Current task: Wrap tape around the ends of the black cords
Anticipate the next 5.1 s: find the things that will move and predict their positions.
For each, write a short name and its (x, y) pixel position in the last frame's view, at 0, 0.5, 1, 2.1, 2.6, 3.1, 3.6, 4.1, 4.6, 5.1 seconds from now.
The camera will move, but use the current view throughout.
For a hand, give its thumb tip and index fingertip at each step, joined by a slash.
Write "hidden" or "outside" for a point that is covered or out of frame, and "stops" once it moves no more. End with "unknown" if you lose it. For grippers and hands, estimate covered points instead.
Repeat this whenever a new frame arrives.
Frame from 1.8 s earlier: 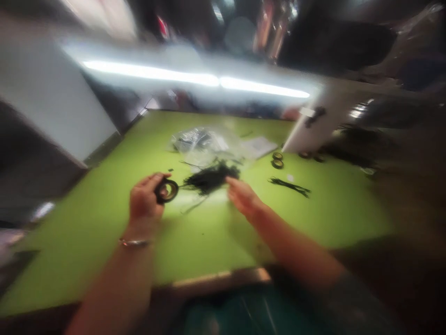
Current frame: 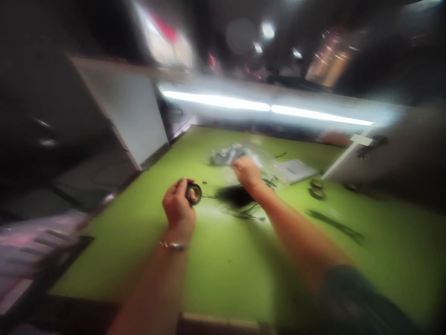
black tape roll: (192, 194) (246, 226) (253, 234) (265, 246) (273, 247) (260, 247) (261, 247) (257, 242) (260, 250) (257, 244)
thin black cord: (229, 167) (267, 241) (267, 230) (250, 227) (270, 221) (249, 239) (246, 231) (241, 229) stops
left hand: (186, 178)/(190, 181) (256, 213)/(254, 218) (261, 215)/(260, 222) (262, 213)/(269, 218) (277, 250)/(280, 238) (270, 232)/(268, 235) (269, 232)/(269, 232) (266, 224)/(264, 227) (268, 222)/(263, 236) (267, 228)/(264, 232)
right hand: (234, 166)/(233, 168) (280, 224)/(273, 217) (284, 236)/(283, 240) (273, 232)/(275, 237) (280, 229)/(281, 234) (277, 230)/(274, 228) (273, 232)/(270, 231) (290, 219)/(282, 215) (276, 234)/(272, 236) (282, 231)/(276, 223)

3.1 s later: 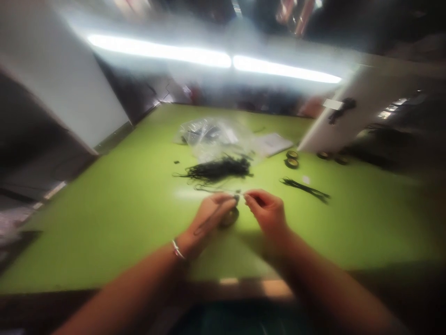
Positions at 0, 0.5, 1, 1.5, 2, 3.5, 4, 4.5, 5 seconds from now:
thin black cord: (217, 210) (214, 203) (209, 202) (212, 201) (212, 200) (214, 200) (229, 202) (222, 204) (218, 200)
left hand: (238, 201)/(237, 204) (236, 200)/(237, 201) (234, 194)/(233, 198) (234, 191)/(232, 206) (235, 198)/(234, 202) (237, 197)/(234, 208) (238, 204)/(236, 210) (240, 210)/(241, 209) (237, 198)/(233, 207)
right hand: (245, 198)/(243, 197) (242, 201)/(239, 200) (257, 186)/(251, 184) (244, 202)/(239, 205) (249, 199)/(243, 191) (244, 206)/(241, 211) (241, 204)/(238, 204) (247, 205)/(247, 211) (245, 206)/(244, 205)

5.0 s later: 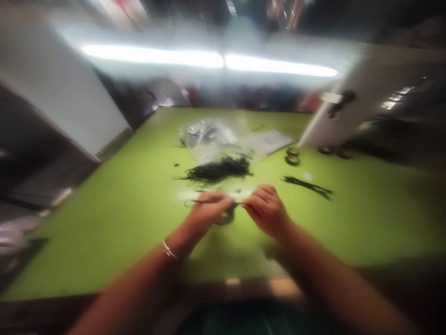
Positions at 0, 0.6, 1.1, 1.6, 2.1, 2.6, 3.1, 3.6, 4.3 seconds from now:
thin black cord: (217, 201) (214, 204) (228, 197) (233, 200) (226, 204) (229, 202) (229, 205) (234, 201) (233, 203)
left hand: (236, 198)/(233, 208) (237, 205)/(234, 208) (239, 199)/(235, 204) (236, 196)/(236, 207) (238, 203)/(236, 209) (236, 200)/(230, 210) (237, 203)/(236, 211) (237, 207)/(239, 205) (235, 198)/(230, 209)
right hand: (245, 205)/(244, 205) (248, 202)/(245, 209) (242, 205)/(236, 206) (248, 202)/(245, 208) (240, 206)/(239, 209) (249, 204)/(239, 201) (241, 206)/(239, 214) (251, 201)/(250, 204) (250, 204)/(244, 207)

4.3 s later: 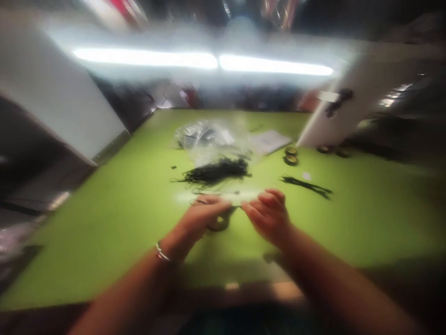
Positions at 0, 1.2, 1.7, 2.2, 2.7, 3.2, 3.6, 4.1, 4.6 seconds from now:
black tape roll: (218, 219) (217, 219) (218, 210) (212, 206) hidden hidden hidden hidden hidden
left hand: (231, 200)/(227, 212) (233, 204)/(228, 209) (233, 210)/(234, 209) (229, 204)/(227, 208) (230, 209)/(237, 200) (233, 204)/(229, 211) (236, 212)/(239, 212) (232, 206)/(230, 211) (233, 208)/(237, 195)
right hand: (247, 206)/(241, 209) (241, 206)/(241, 208) (240, 207)/(247, 220) (241, 206)/(238, 199) (244, 205)/(241, 208) (241, 207)/(238, 207) (240, 211)/(239, 218) (246, 205)/(237, 202) (242, 205)/(242, 212)

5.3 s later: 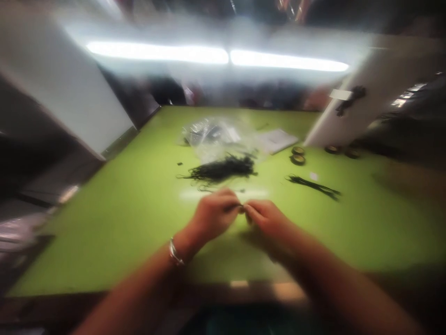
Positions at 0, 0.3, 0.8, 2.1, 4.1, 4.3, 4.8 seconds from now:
black tape roll: hidden hidden hidden hidden hidden (247, 282) (224, 226)
thin black cord: (242, 207) (243, 202) (245, 206) (255, 204) hidden (313, 237) hidden
left hand: (239, 206)/(242, 210) (241, 207)/(237, 183) (241, 203)/(236, 207) (244, 203)/(238, 207) outside (263, 280)/(258, 279) (243, 214)/(238, 221)
right hand: (245, 206)/(244, 217) (250, 203)/(249, 210) (247, 207)/(247, 208) (248, 206)/(244, 205) outside (323, 249)/(304, 234) (246, 192)/(242, 190)

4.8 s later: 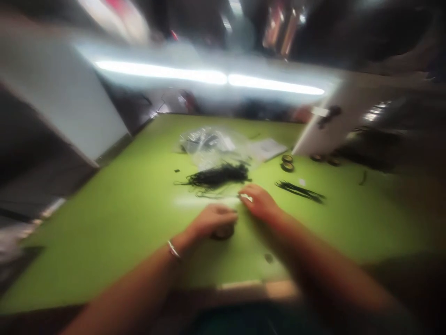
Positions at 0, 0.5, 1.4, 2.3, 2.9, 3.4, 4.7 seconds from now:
black tape roll: (223, 229) (224, 225) (225, 226) (219, 217) (220, 215) (222, 212) (223, 220)
thin black cord: (220, 196) (236, 186) (230, 208) (223, 199) (226, 199) (230, 197) (232, 196)
left hand: (240, 217)/(235, 224) (240, 210)/(238, 210) (237, 209)/(232, 211) (228, 204)/(224, 203) (233, 209)/(233, 208) (235, 210)/(233, 211) (234, 203)/(231, 210)
right hand: (242, 197)/(238, 195) (250, 191)/(251, 197) (288, 187)/(287, 189) (244, 204)/(238, 206) (234, 210)/(230, 212) (235, 207)/(239, 214) (240, 204)/(240, 203)

